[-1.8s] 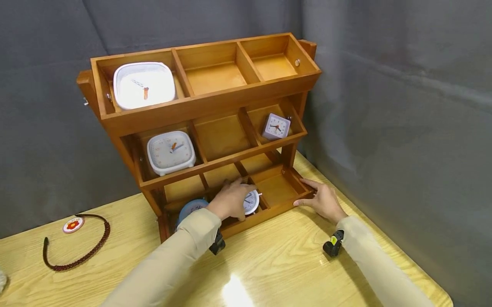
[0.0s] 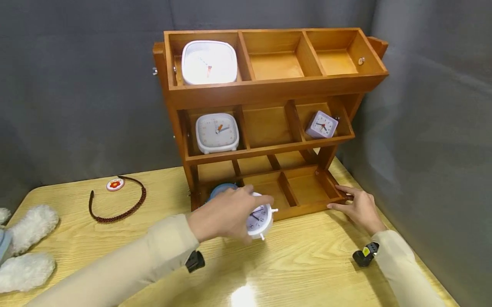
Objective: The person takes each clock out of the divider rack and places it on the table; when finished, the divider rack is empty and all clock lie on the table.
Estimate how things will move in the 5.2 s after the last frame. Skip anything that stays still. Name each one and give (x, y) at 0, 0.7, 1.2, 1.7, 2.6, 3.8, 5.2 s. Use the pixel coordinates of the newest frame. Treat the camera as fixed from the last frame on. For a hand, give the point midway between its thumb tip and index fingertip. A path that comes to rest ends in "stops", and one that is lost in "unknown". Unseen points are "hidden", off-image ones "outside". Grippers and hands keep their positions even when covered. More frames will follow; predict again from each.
round white alarm clock: (256, 216) (138, 264) (132, 272) (121, 272) stops
round blue alarm clock: (224, 195) (224, 195) (224, 195) (224, 195) (227, 202) (228, 201) (227, 246)
left hand: (263, 217) (163, 268) (158, 275) (164, 267) (237, 194) (241, 193) (241, 246)

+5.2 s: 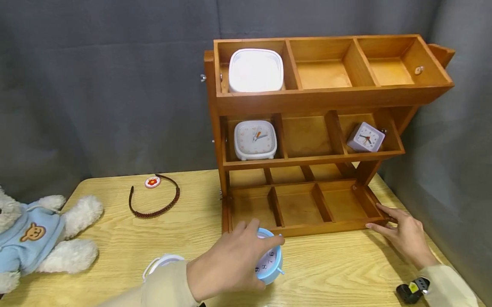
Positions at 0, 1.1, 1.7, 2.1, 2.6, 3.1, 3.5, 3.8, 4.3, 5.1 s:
round blue alarm clock: (260, 256) (230, 272) stops
white rounded-square clock: (255, 139) (255, 139) (255, 139) (255, 139) (255, 139) (257, 139) (257, 140) (257, 139) (262, 134) (300, 201)
left hand: (274, 258) (248, 272) (247, 270) (260, 246) (278, 166) (276, 135) (276, 131) (276, 132) (283, 128) (319, 203)

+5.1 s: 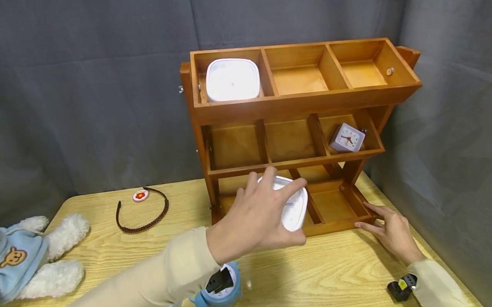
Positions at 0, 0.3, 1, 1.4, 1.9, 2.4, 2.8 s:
white rounded-square clock: (282, 204) (289, 244) (278, 269) (270, 269) (270, 274) stops
left hand: (302, 205) (309, 248) (296, 274) (289, 272) (291, 269) (321, 226) (344, 168)

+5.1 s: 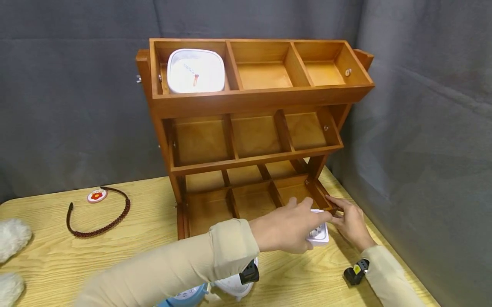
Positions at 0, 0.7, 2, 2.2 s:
small lavender square clock: (316, 228) (296, 255) (283, 257) (283, 257)
left hand: (316, 231) (299, 257) (289, 196) (272, 149)

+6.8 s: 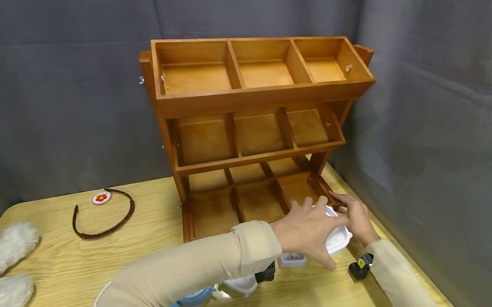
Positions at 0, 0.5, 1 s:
large white rounded-square clock: (327, 232) (329, 243) hidden

